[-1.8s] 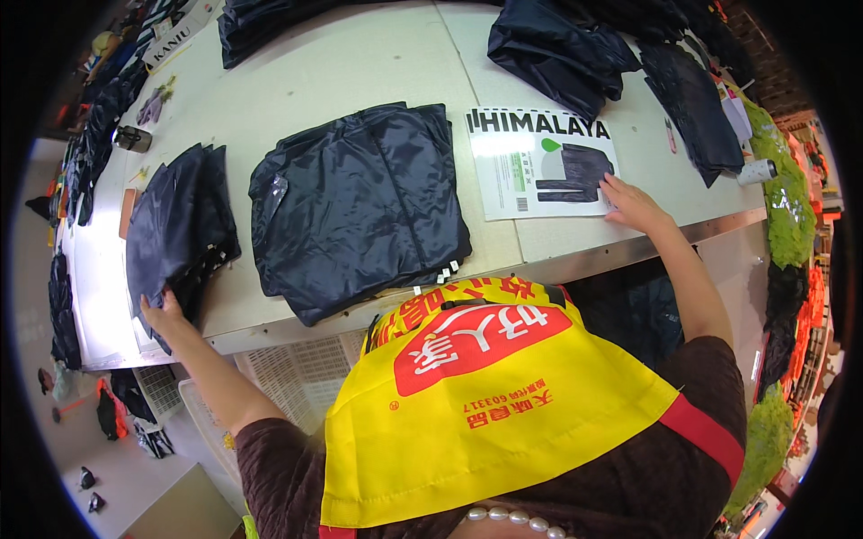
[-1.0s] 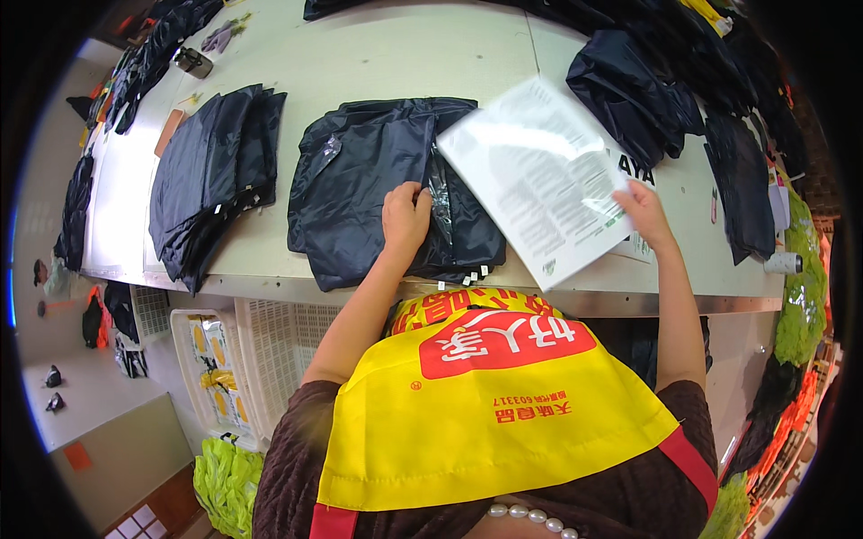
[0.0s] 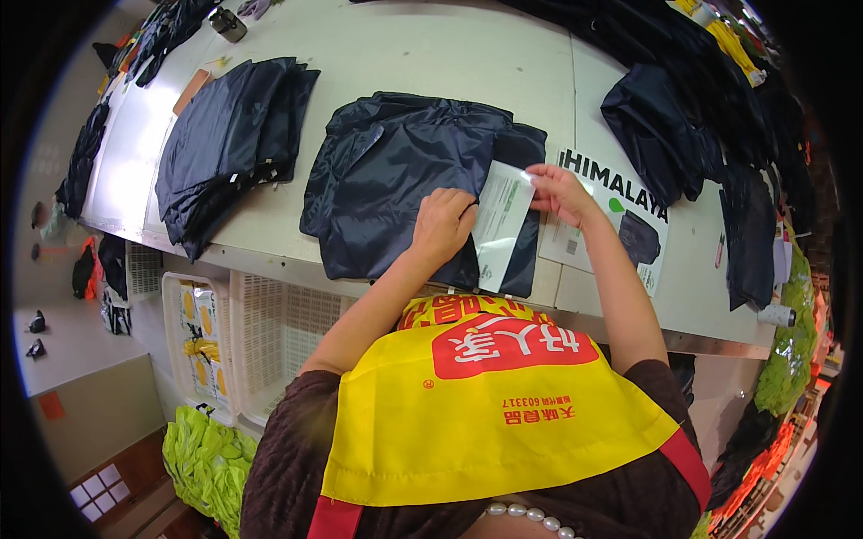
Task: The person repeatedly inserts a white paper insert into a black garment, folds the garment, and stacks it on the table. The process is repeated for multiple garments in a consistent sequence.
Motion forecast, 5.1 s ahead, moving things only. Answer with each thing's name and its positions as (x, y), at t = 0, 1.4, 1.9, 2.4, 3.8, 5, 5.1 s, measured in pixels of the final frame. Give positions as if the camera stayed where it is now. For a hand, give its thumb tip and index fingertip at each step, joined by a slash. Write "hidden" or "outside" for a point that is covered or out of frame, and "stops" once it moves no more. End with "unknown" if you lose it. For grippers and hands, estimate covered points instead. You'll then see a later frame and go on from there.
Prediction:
dark folded garment: (421, 195) (417, 204) (412, 204) (408, 204) (413, 200) (202, 142) (202, 142)
dark folded garment: hidden hidden hidden hidden (341, 145) (432, 189) (425, 186)
white printed paper insert: (500, 222) (478, 204) (467, 188) (465, 201) (448, 203) hidden hidden
white printed paper insert: (610, 222) (610, 222) (610, 222) (610, 222) (610, 222) (599, 239) (606, 224)
left hand: (472, 210)/(471, 203) (358, 179)/(324, 161) (326, 162)/(310, 155) (457, 214)/(450, 181) (379, 236)/(399, 228) (460, 189)/(439, 176) (454, 188)/(434, 175)
right hand: (532, 178)/(526, 172) (478, 193)/(477, 182) (459, 187)/(454, 182) (468, 189)/(457, 166) (485, 218)/(465, 204) (641, 290)/(642, 291) (628, 280)/(631, 272)

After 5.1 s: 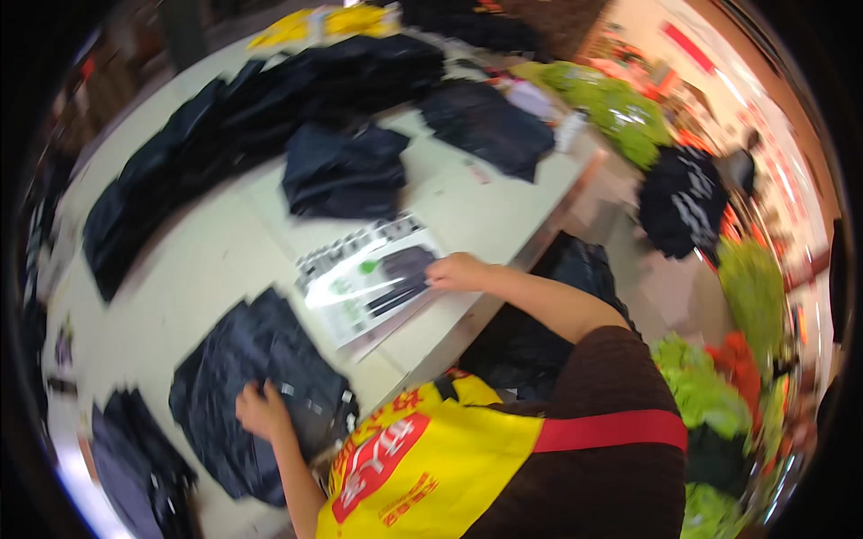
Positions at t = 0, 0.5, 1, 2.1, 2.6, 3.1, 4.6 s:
dark folded garment: (259, 398) (251, 416) (243, 407) (248, 417) (254, 405) (249, 400) (144, 453)
white printed paper insert: (371, 283) (263, 284) (321, 340) (315, 363) (280, 373) (279, 372) hidden
left hand: (272, 381)/(255, 386) (242, 386)/(232, 391) (243, 383)/(234, 379) (265, 377)/(259, 370) (254, 387)/(249, 376) (277, 380)/(259, 365) (173, 495)/(155, 484)
right hand: (431, 288)/(428, 279) (328, 249)/(324, 244) (342, 279)/(338, 276) (325, 338)/(322, 341) (273, 348)/(265, 358) (281, 363)/(284, 356) (358, 348)/(336, 325)

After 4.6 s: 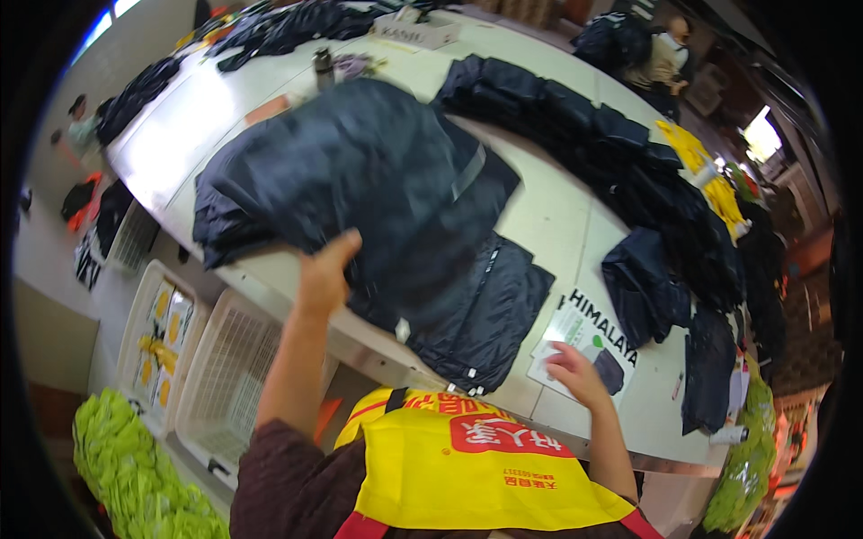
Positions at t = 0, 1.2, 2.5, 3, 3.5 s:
dark folded garment: (371, 195) (262, 175) stops
dark folded garment: (479, 317) (440, 292) stops
white printed paper insert: (589, 350) (589, 347) (510, 334) (484, 332) (479, 312)
left hand: (353, 238)/(349, 213) (459, 307)/(456, 291) (467, 290)/(466, 286) (463, 305)/(463, 298) (471, 300)/(471, 291)
right hand: (549, 372)/(554, 346) (595, 401)/(596, 402) (542, 302)/(538, 301) (526, 307)/(523, 308) (490, 297)/(485, 295)

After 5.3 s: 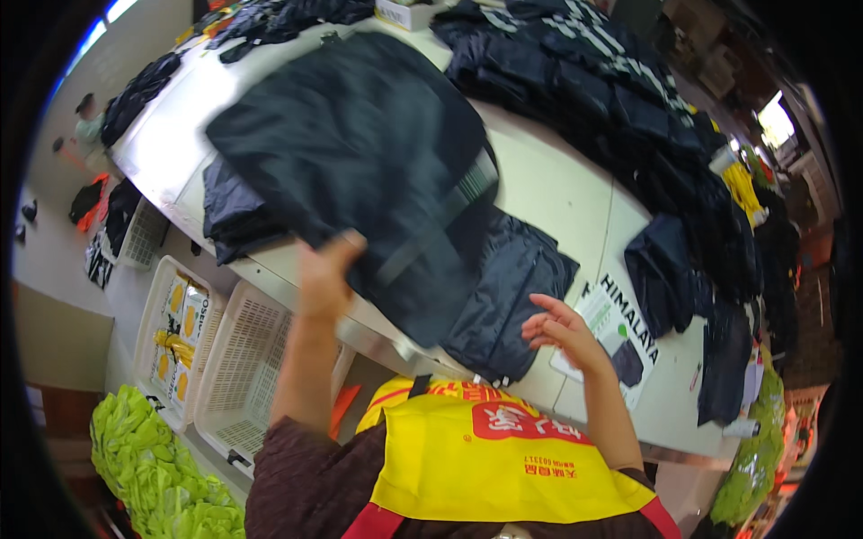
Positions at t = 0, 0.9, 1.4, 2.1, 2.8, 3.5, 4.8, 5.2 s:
dark folded garment: (364, 175) (275, 165) stops
dark folded garment: (502, 299) (481, 282) (481, 285) (482, 284) (497, 277) (491, 274) (476, 284) (476, 288)
white printed paper insert: (614, 337) (612, 334) (603, 333) (553, 344) (534, 326) (534, 324) (531, 329) (546, 328)
left hand: (357, 237)/(345, 206) (504, 309)/(501, 296) (496, 301)/(493, 295) (499, 290)/(494, 289) (496, 295)/(491, 293) (478, 325)/(464, 301) (491, 302)/(487, 299) (513, 304)/(507, 303)
right hand: (544, 327)/(533, 299) (615, 383)/(616, 381) (635, 360)/(638, 359) (596, 322)/(592, 323) (555, 285)/(552, 283) (561, 289)/(557, 289) (603, 323)/(573, 315) (570, 339)/(563, 328)

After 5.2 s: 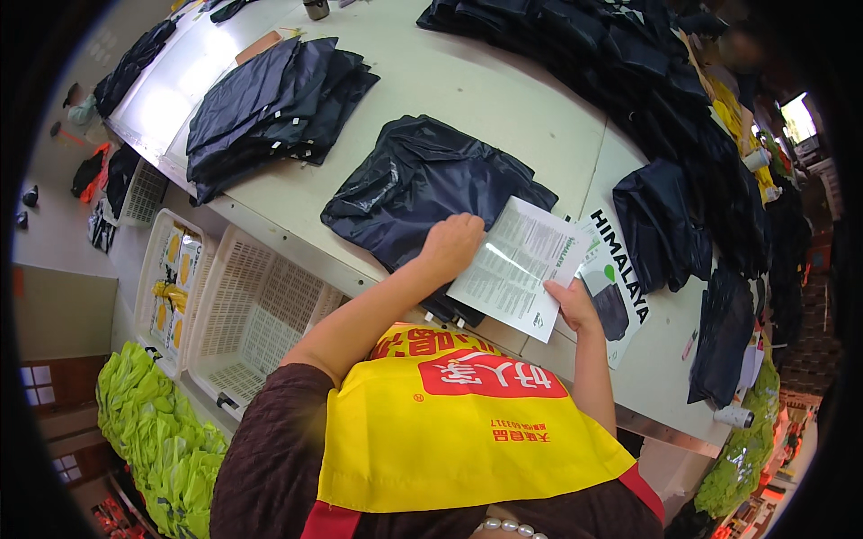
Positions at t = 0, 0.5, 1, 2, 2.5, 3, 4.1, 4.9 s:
dark folded garment: (429, 209) (439, 219) (405, 217) (410, 210) (413, 206) (409, 208) (421, 209) (326, 75)
white printed paper insert: (519, 267) (498, 257) (497, 257) (492, 255) (489, 247) (467, 230) (468, 251) hidden
left hand: (481, 236)/(474, 233) (393, 202)/(373, 178) (320, 182)/(316, 192) (477, 247)/(462, 230) (484, 240)/(473, 239) (459, 222)/(458, 217) (402, 286)/(400, 309) (296, 131)/(288, 108)
right hand: (546, 283)/(540, 270) (501, 249)/(497, 243) (498, 251)/(496, 246) (489, 253)/(482, 248) (472, 232)/(465, 230) (446, 231)/(456, 211) (493, 229)/(503, 229) (519, 246)/(500, 238)

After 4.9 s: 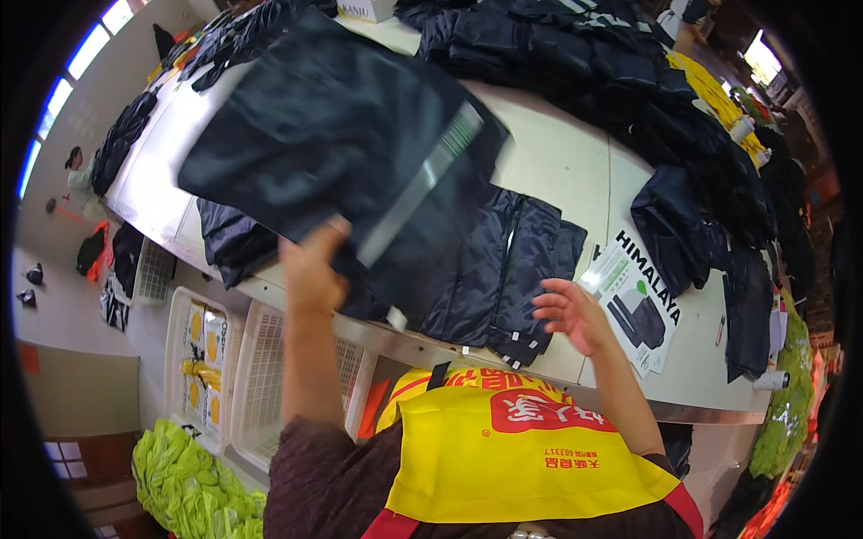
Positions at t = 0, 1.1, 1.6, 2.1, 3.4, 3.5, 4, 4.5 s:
dark folded garment: (353, 155) (279, 182) stops
dark folded garment: (458, 276) (431, 267) (491, 277) (496, 272) (484, 264) (487, 264) (496, 279) (486, 272)
white printed paper insert: (631, 299) (654, 264) (592, 308) (558, 310) (533, 299) (530, 291) (555, 297) (547, 298)
left hand: (340, 221)/(322, 195) (445, 255)/(437, 253) (520, 260)/(514, 255) (525, 280)/(522, 271) (510, 290)/(510, 279) (516, 288)/(517, 278) (536, 300)/(537, 290) (424, 249)/(406, 247)
right hand: (567, 288)/(546, 283) (680, 322)/(681, 317) (644, 306)/(638, 301) (587, 267)/(579, 265) (540, 308)/(533, 309) (530, 295)/(523, 294) (557, 297)/(546, 289) (547, 299)/(540, 294)

